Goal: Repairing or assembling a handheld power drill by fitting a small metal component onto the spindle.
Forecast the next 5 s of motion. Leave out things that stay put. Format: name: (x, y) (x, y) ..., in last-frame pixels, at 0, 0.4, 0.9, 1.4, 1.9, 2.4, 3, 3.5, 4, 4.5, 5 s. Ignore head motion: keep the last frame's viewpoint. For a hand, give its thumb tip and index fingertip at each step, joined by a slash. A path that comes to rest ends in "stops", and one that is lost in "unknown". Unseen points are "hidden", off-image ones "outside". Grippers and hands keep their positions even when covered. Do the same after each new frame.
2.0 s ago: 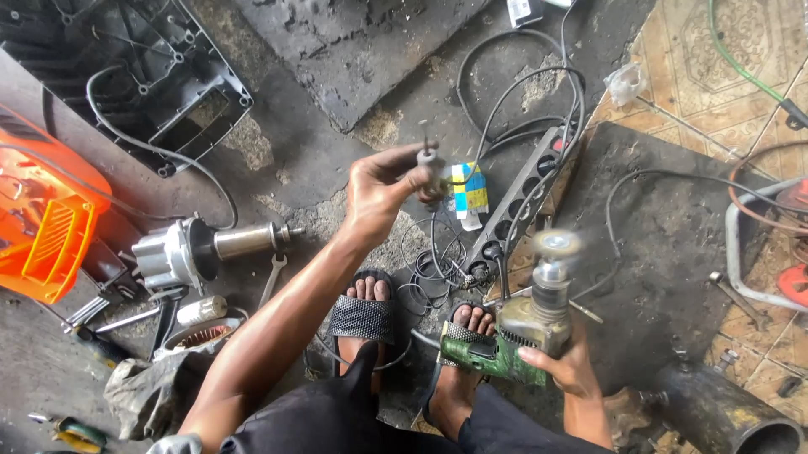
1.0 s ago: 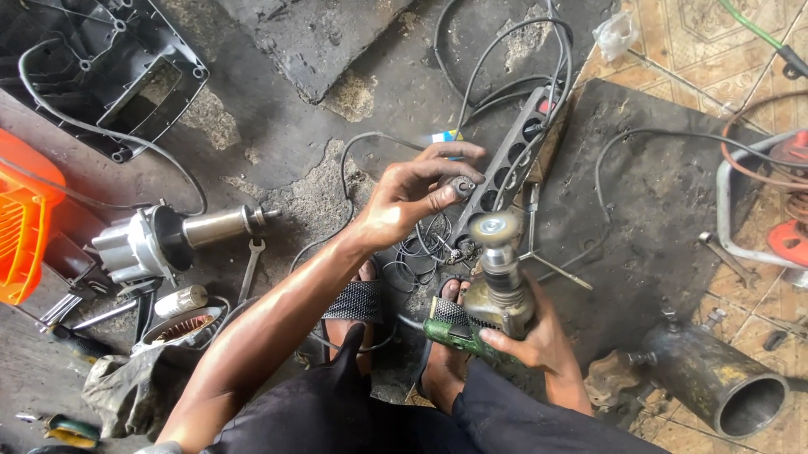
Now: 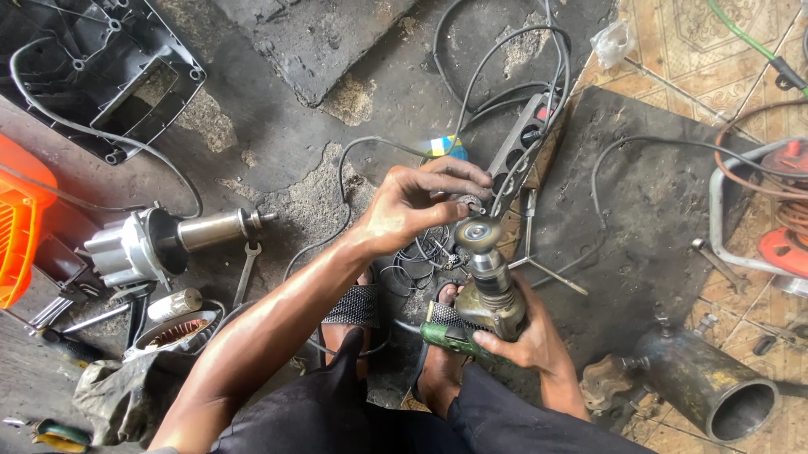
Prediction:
small cylindrical metal part: (470, 206) (471, 210) (471, 214) (471, 215) (469, 215) (471, 218) (472, 217) (471, 218) (470, 217) (459, 211) (464, 225)
left hand: (467, 208)/(482, 193) (465, 216)/(481, 199) (467, 220)/(481, 202) (467, 222)/(482, 203) (462, 220)/(478, 201) (462, 225)/(479, 208) (465, 224)/(484, 209) (463, 226)/(483, 208) (462, 226)/(482, 210) (453, 218)/(471, 206) (462, 232)/(478, 216)
right hand: (468, 339)/(482, 280) (467, 343)/(480, 281) (465, 341)/(479, 280) (461, 342)/(478, 279) (476, 342)/(484, 274) (514, 306)/(492, 270) (508, 308)/(485, 275) (511, 306)/(490, 270) (506, 306)/(489, 273) (500, 326)/(464, 277) (495, 338)/(465, 278)

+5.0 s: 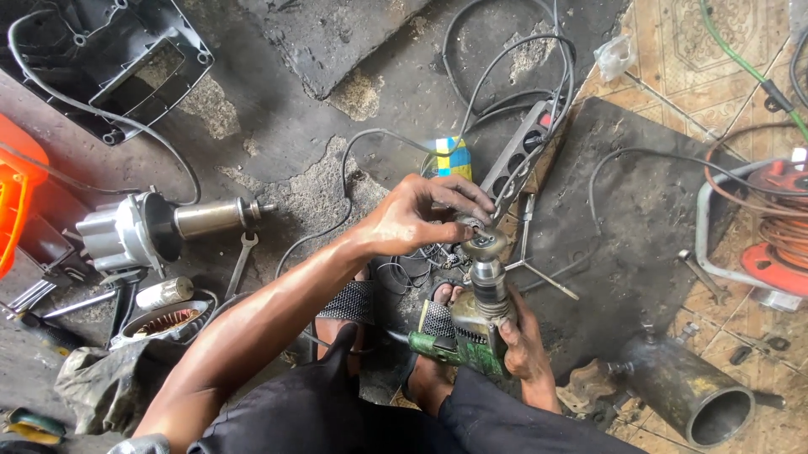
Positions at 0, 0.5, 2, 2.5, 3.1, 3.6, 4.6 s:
small cylindrical metal part: (471, 227) (475, 225) (471, 223) (473, 226) (469, 226) (461, 195) (481, 221)
left hand: (469, 234)/(485, 219) (471, 233)/(489, 217) (464, 232)/(482, 218) (462, 234)/(486, 222) (462, 235)/(484, 221) (452, 196)/(473, 197) (478, 225)/(494, 226)
right hand: (501, 341)/(470, 280) (505, 318)/(481, 278) (503, 326)/(491, 287) (499, 326)/(486, 285) (502, 324)/(489, 282) (516, 328)/(505, 282) (497, 327)/(484, 290)

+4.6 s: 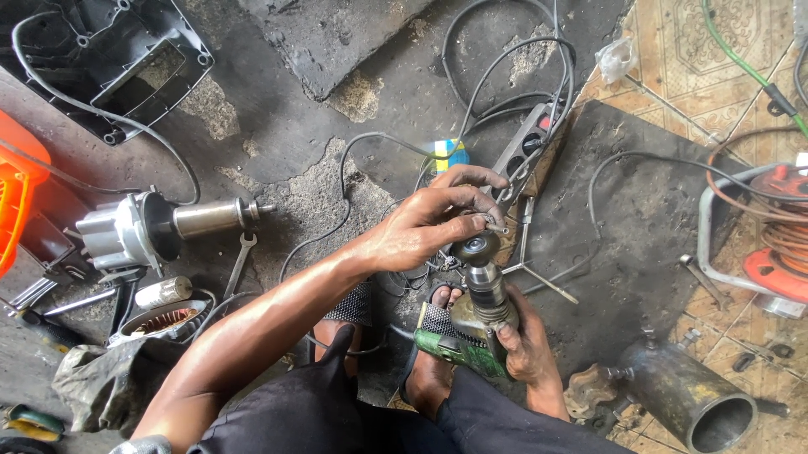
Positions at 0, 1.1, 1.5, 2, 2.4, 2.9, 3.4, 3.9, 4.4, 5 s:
right hand: (498, 327)/(485, 291) (504, 323)/(495, 284) (511, 328)/(502, 283) (504, 327)/(493, 288) (501, 327)/(490, 290) (502, 325)/(493, 287) (504, 325)/(494, 288) (501, 325)/(490, 289) (516, 322)/(508, 277) (505, 330)/(497, 286)

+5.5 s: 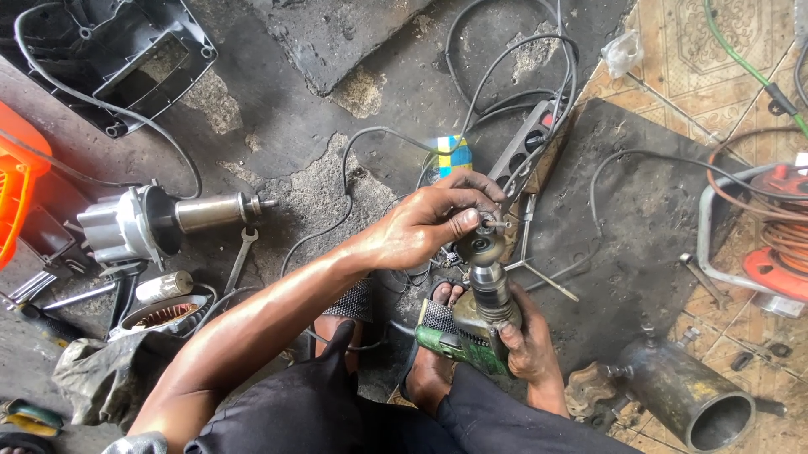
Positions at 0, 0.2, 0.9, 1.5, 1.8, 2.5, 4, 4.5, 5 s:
left hand: (477, 216)/(491, 225) (477, 217)/(492, 223) (473, 219)/(487, 228) (474, 218)/(489, 225) (472, 217)/(485, 227) (477, 217)/(491, 222) (479, 232)/(492, 230) (465, 208)/(487, 209) (473, 214)/(493, 217)

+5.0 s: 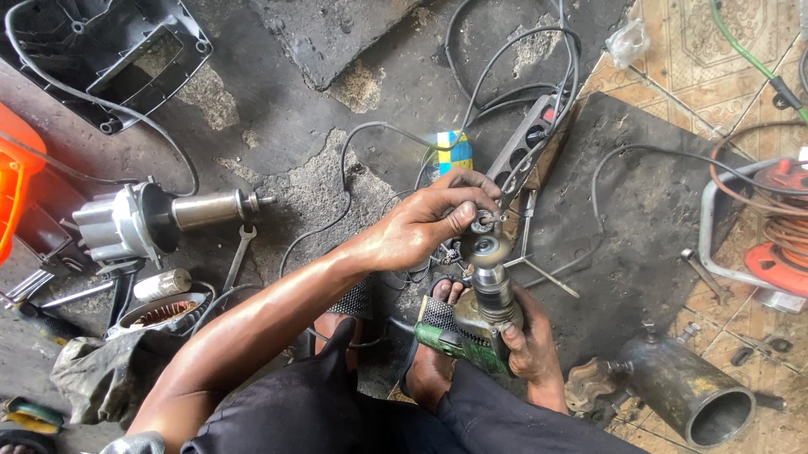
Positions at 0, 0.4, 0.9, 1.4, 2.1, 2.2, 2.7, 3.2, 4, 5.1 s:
small cylindrical metal part: (482, 222) (480, 222) (477, 226) (475, 221) (477, 206) (476, 197) (473, 200) (486, 224) (483, 219) (487, 233)
left hand: (473, 212)/(494, 216) (471, 211)/(490, 220) (469, 213)/(487, 227) (468, 212)/(487, 223) (467, 199)/(490, 204) (467, 196)/(492, 199) (470, 216)/(481, 190) (475, 242)/(497, 214) (474, 239)/(495, 214) (474, 245)/(497, 224)

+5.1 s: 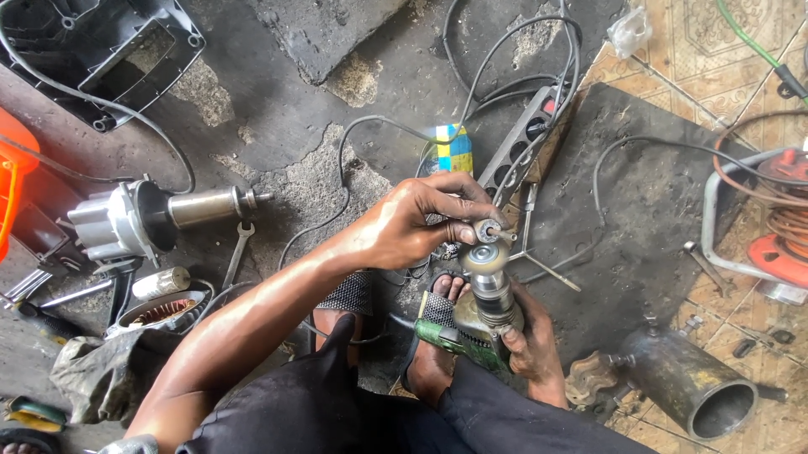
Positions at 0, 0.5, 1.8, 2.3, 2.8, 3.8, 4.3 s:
small cylindrical metal part: (487, 231) (487, 231) (468, 205) (477, 220) (486, 223) (484, 221) (488, 229)
left hand: (474, 243)/(498, 221) (468, 241)/(500, 221) (457, 212)/(479, 194) (469, 236)/(490, 212) (474, 239)/(497, 213) (474, 242)/(496, 211) (480, 243)/(502, 213)

